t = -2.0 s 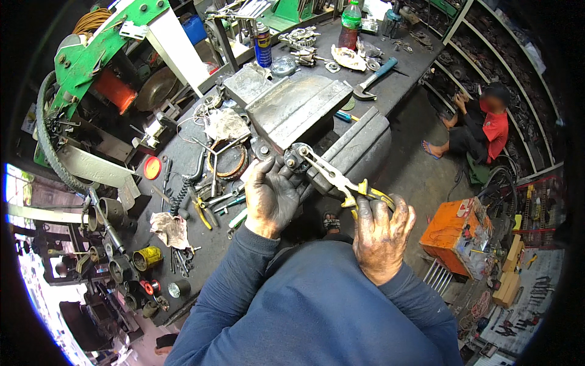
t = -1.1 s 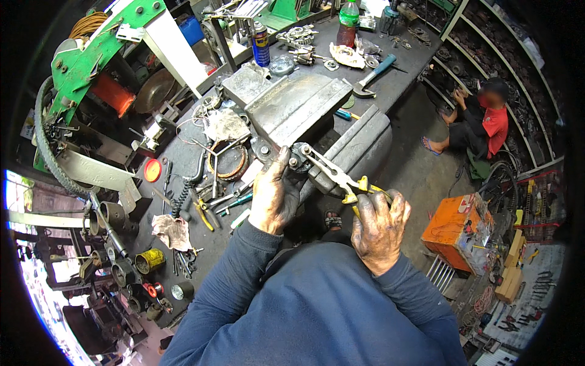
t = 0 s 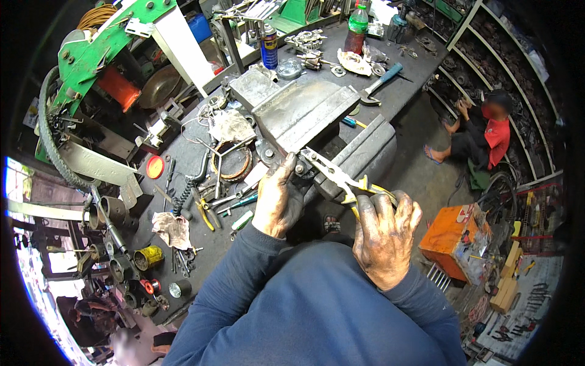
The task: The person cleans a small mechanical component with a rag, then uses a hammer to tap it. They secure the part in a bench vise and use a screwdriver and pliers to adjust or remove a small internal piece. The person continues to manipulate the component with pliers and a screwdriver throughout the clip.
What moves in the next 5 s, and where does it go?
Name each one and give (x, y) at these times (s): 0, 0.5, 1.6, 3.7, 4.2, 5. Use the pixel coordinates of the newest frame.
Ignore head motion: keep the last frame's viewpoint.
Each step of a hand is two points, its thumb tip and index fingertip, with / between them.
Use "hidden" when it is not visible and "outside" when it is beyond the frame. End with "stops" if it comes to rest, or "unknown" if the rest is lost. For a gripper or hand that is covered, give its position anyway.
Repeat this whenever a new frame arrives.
yellow-handled long-nose pliers: (347, 184) (345, 181) (344, 182) (340, 188) (341, 183) (277, 219)
round black solenoid cap: (304, 167) (306, 165) (303, 162) (305, 169) (307, 161) (232, 241)
left hand: (289, 155)/(297, 154) (293, 153)/(300, 154) (291, 150)/(300, 156) (300, 153)/(309, 159) (290, 151)/(299, 149) (230, 242)/(221, 215)
right hand: (364, 220)/(364, 195) (352, 213)/(353, 193) (357, 227)/(356, 206) (346, 217)/(352, 206) (348, 218)/(349, 200) (316, 239)/(299, 228)

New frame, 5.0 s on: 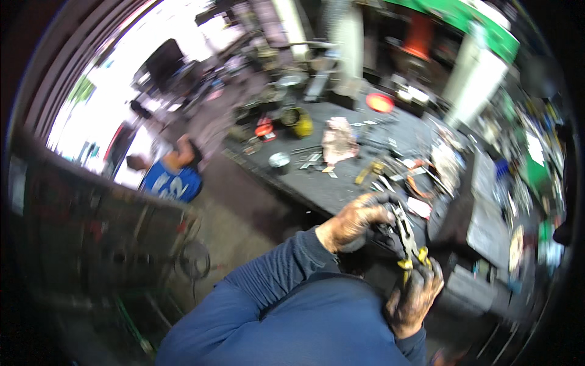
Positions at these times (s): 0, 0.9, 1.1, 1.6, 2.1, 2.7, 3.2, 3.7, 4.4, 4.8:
yellow-handled long-nose pliers: (410, 247) (346, 220) (346, 216) (334, 206) (355, 204) (348, 195) (343, 198) (341, 201) (353, 202) (344, 200)
round black solenoid cap: (388, 218) (313, 209) (310, 206) (304, 186) (321, 184) (325, 170) (324, 168) (327, 168) (319, 170) (317, 168)
left hand: (392, 218)/(405, 199) (315, 207)/(312, 214) (311, 198)/(317, 203) (309, 192)/(316, 188) (327, 198)/(326, 174) (330, 178)/(329, 157) (328, 176)/(331, 160) (332, 179)/(334, 161) (322, 183)/(332, 160) (324, 181)/(319, 155)
right hand: (400, 285)/(411, 269) (354, 235)/(353, 222) (348, 231)/(347, 219) (337, 225)/(333, 212) (363, 230)/(365, 218) (341, 222)/(352, 213) (341, 230)/(343, 217) (336, 232)/(334, 218) (358, 231)/(360, 213) (346, 231)/(352, 214)

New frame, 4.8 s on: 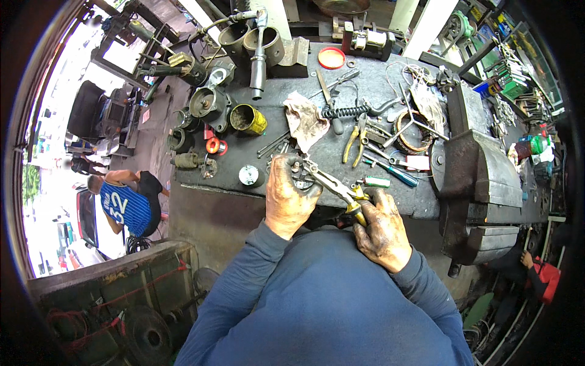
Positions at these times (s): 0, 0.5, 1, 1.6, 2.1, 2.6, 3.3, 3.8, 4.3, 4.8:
yellow-handled long-nose pliers: (346, 195) (348, 194) (345, 195) (340, 189) (362, 174) (380, 158) (401, 152) (402, 164) stops
round black solenoid cap: (303, 173) (309, 180) (304, 179) (302, 164) (305, 156) (304, 163) (272, 172) (283, 207) (280, 207) (260, 201)
copper contact bolt: hidden hidden hidden hidden hidden hidden (318, 185) (318, 185) (318, 185) (288, 178)
left hand: (315, 182)/(299, 157) (317, 184)/(313, 157) (308, 181)/(306, 154) (313, 164)/(304, 146) (321, 165)/(312, 152) (314, 175)/(308, 153) (255, 157)/(279, 159) (273, 193)/(289, 201) (275, 196)/(289, 200) (257, 188)/(270, 194)
right hand: (361, 227)/(359, 206) (361, 227)/(362, 207) (354, 227)/(357, 211) (346, 222)/(352, 201) (366, 207)/(371, 192) (384, 184)/(386, 168) (406, 174)/(411, 160) (385, 183)/(392, 171) (321, 195)/(328, 192) (298, 181)/(291, 186)

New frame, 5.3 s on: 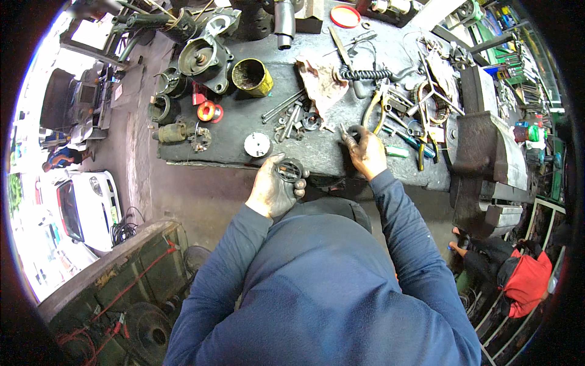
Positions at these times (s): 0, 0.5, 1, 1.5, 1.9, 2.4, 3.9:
round black solenoid cap: (289, 171) (319, 169) (315, 140) (317, 156) (333, 164) (333, 164) hidden
left hand: (279, 154)/(296, 163) (299, 164)/(320, 149) (297, 127)/(317, 130) (326, 166)/(317, 140) (326, 182)/(323, 156) (298, 223)/(292, 214) (469, 207)/(461, 203)
right hand: (345, 136)/(350, 134) (339, 168)/(332, 164) (351, 172)/(347, 175) (363, 180)/(362, 179) (374, 216)/(374, 213) (397, 260)/(395, 262) (461, 246)/(458, 248)

